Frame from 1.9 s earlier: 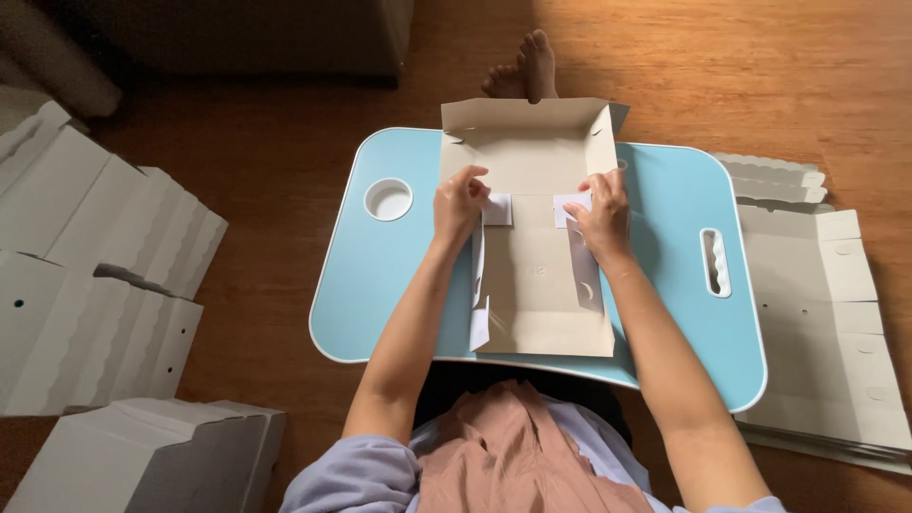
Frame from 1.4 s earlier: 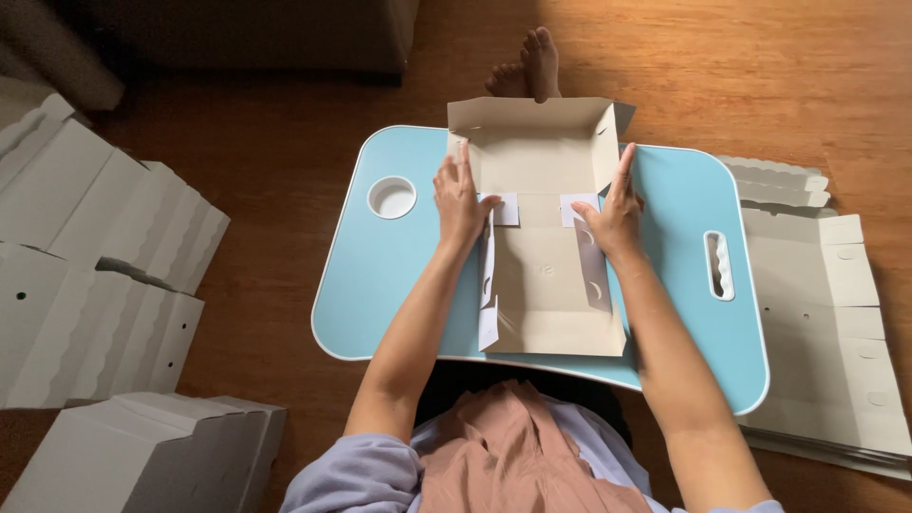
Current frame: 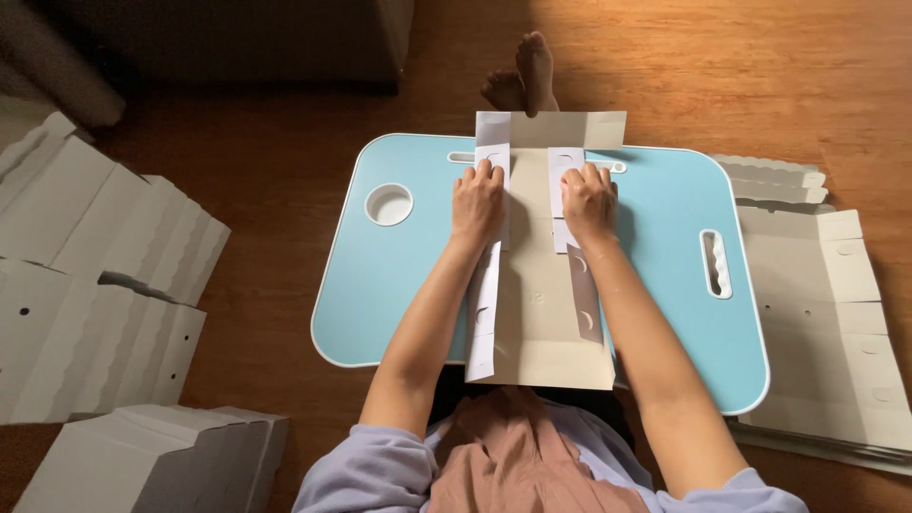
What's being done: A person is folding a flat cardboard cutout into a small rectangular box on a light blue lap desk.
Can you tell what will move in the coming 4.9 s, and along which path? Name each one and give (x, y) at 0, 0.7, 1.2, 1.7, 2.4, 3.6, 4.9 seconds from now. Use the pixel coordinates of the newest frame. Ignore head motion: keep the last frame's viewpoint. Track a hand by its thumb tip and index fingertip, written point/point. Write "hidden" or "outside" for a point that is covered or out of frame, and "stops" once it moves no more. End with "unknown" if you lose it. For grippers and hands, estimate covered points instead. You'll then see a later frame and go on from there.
white and beige cardboard box cutout: (536, 238) (535, 249) (539, 254) (541, 262) (541, 268) stops
left hand: (489, 190)/(496, 181) (515, 194)/(500, 166) (517, 201)/(502, 171) (518, 206)/(507, 176) (503, 178)/(493, 156) (510, 187)/(490, 160) (510, 187)/(488, 159)
right hand: (566, 184)/(567, 184) (566, 183)/(559, 175) (559, 186)/(627, 119) (554, 181)/(574, 136) (549, 185)/(558, 160) (546, 173)/(567, 151) (569, 176)/(569, 162)

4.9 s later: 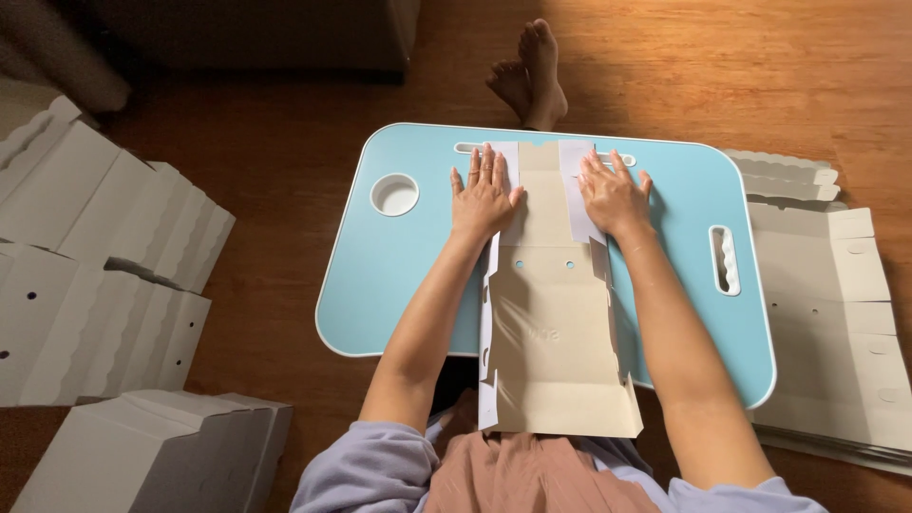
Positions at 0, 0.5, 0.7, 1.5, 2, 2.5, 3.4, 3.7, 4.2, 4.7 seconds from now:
white and beige cardboard box cutout: (547, 272) (544, 271) (545, 271) (544, 266) (546, 263) (545, 259) (548, 250) stops
left hand: (520, 185)/(498, 156) (519, 184)/(497, 154) (519, 185)/(497, 154) (465, 171)/(459, 136) (513, 230)/(502, 197) (518, 222)/(500, 188) (519, 211)/(502, 178) (471, 223)/(459, 184) (523, 296)/(510, 255) (527, 293)/(506, 252)
right hand: (580, 175)/(581, 160) (600, 203)/(589, 192) (602, 217)/(593, 206) (579, 232)/(595, 210) (579, 229)/(596, 207) (580, 225)/(594, 203) (592, 316)/(595, 285) (586, 320)/(592, 287) (584, 318)/(590, 286) (582, 354)/(594, 315)

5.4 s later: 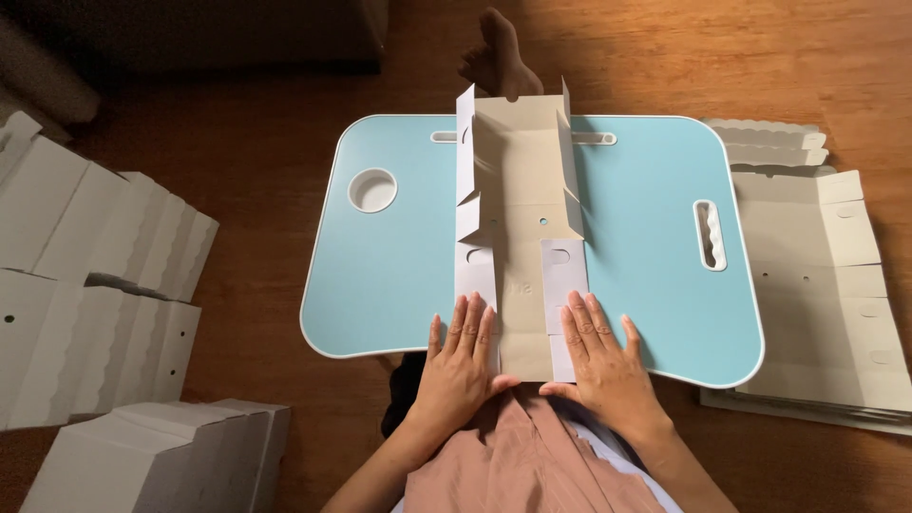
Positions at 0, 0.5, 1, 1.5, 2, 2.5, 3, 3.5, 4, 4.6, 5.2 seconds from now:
white and beige cardboard box cutout: (519, 231) (520, 218) (520, 217) (521, 220) (515, 217) (505, 211) (514, 214) stops
left hand: (521, 378)/(486, 308) (491, 373)/(495, 289) (489, 334)/(491, 286) (493, 335)/(493, 289) (511, 356)/(517, 310) (506, 348)/(514, 304) (529, 377)/(525, 311) (439, 299)/(429, 260) (503, 314)/(479, 268) (509, 316)/(486, 269) (493, 226)/(462, 189)
right hand: (538, 388)/(567, 308) (535, 381)/(555, 296) (537, 400)/(573, 321) (530, 411)/(563, 331) (539, 402)/(560, 329) (541, 384)/(563, 318) (531, 326)/(559, 273) (526, 327)/(554, 275) (528, 327)/(553, 278) (520, 215)/(543, 178) (518, 216)/(541, 178)

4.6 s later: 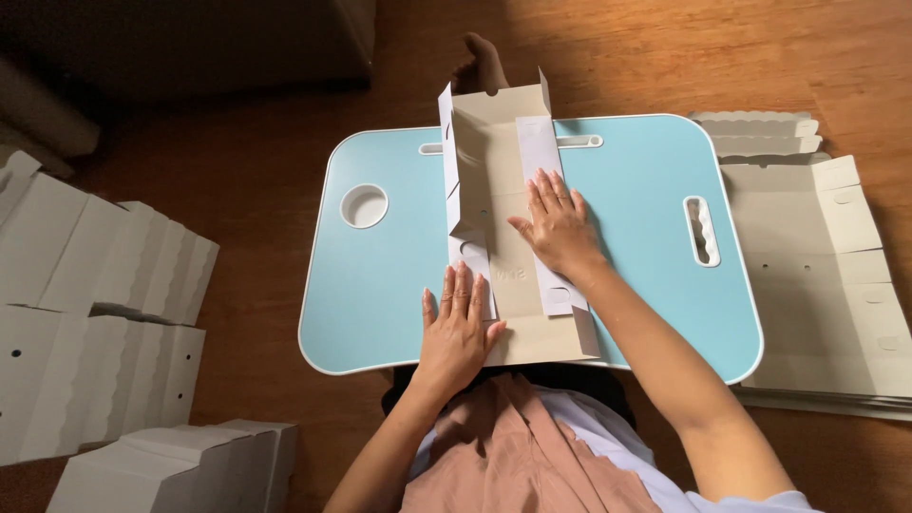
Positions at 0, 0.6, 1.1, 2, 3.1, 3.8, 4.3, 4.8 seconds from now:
white and beige cardboard box cutout: (506, 215) (508, 218) (511, 219) (512, 223) (514, 239) stops
left hand: (504, 322)/(479, 277) (483, 234)/(451, 199) (496, 236)/(461, 185) (508, 236)/(481, 195) (441, 184)/(446, 163) (479, 185)/(462, 157) (480, 185)/(465, 156) (486, 177)/(463, 148)
right hand: (510, 222)/(530, 183) (508, 223)/(528, 184) (507, 224)/(527, 186) (506, 195)/(538, 162) (551, 185)/(540, 181) (524, 169)/(562, 115) (530, 166)/(537, 140) (529, 169)/(535, 143)

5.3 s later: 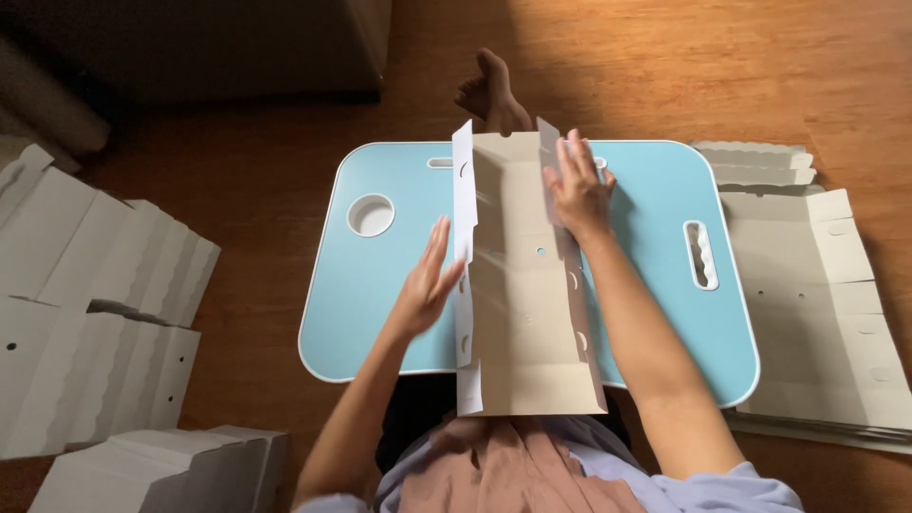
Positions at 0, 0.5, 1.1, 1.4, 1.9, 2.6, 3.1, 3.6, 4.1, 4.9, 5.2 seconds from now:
left hand: (463, 262)/(448, 221) (491, 410)/(468, 354) (496, 417)/(477, 380) (476, 398)/(474, 365) (466, 365)/(466, 345) (454, 359)/(457, 336) (455, 354)/(455, 341) (589, 420)/(577, 391) (573, 391)/(583, 363) (564, 389)/(580, 350) (568, 391)/(581, 354)
right hand: (546, 170)/(560, 139) (589, 400)/(603, 332) (564, 417)/(573, 371) (570, 402)/(574, 367) (582, 380)/(574, 357) (602, 364)/(608, 372) (604, 361)/(610, 337) (584, 359)/(586, 335) (596, 369)/(591, 339) stops

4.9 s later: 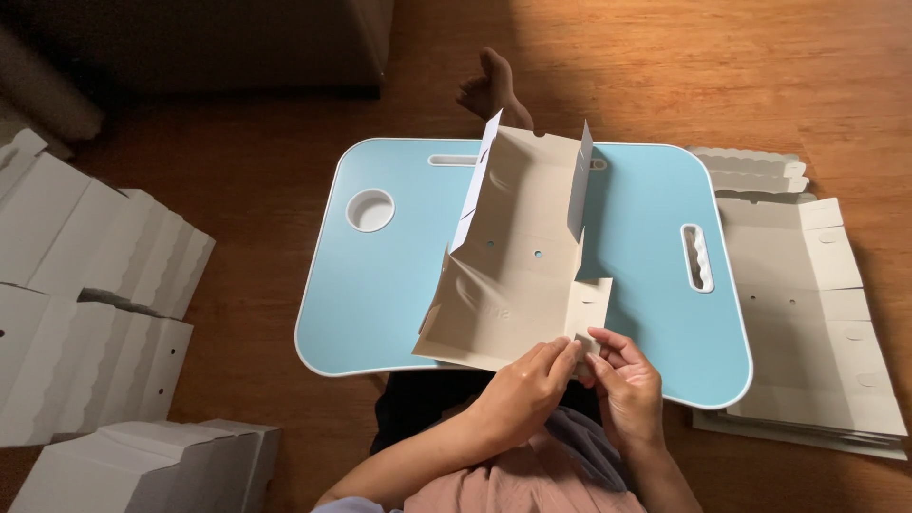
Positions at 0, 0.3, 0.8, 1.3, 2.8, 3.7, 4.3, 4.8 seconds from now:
white and beige cardboard box cutout: (516, 251) (518, 252) (516, 247) (519, 249) (536, 241) (557, 233) stops
left hand: (561, 380)/(577, 341) (565, 381)/(579, 345) (561, 375)/(576, 339) (567, 382)/(590, 342) (484, 358)/(500, 341) (540, 353)/(553, 329) (532, 352)/(546, 329) (529, 331)/(521, 333)
right hand: (590, 360)/(590, 332) (592, 359)/(592, 331) (595, 356)/(593, 349) (590, 357)/(579, 362) (515, 357)/(514, 331) (573, 331)/(570, 309) (569, 341)/(562, 302) (539, 343)/(530, 308)

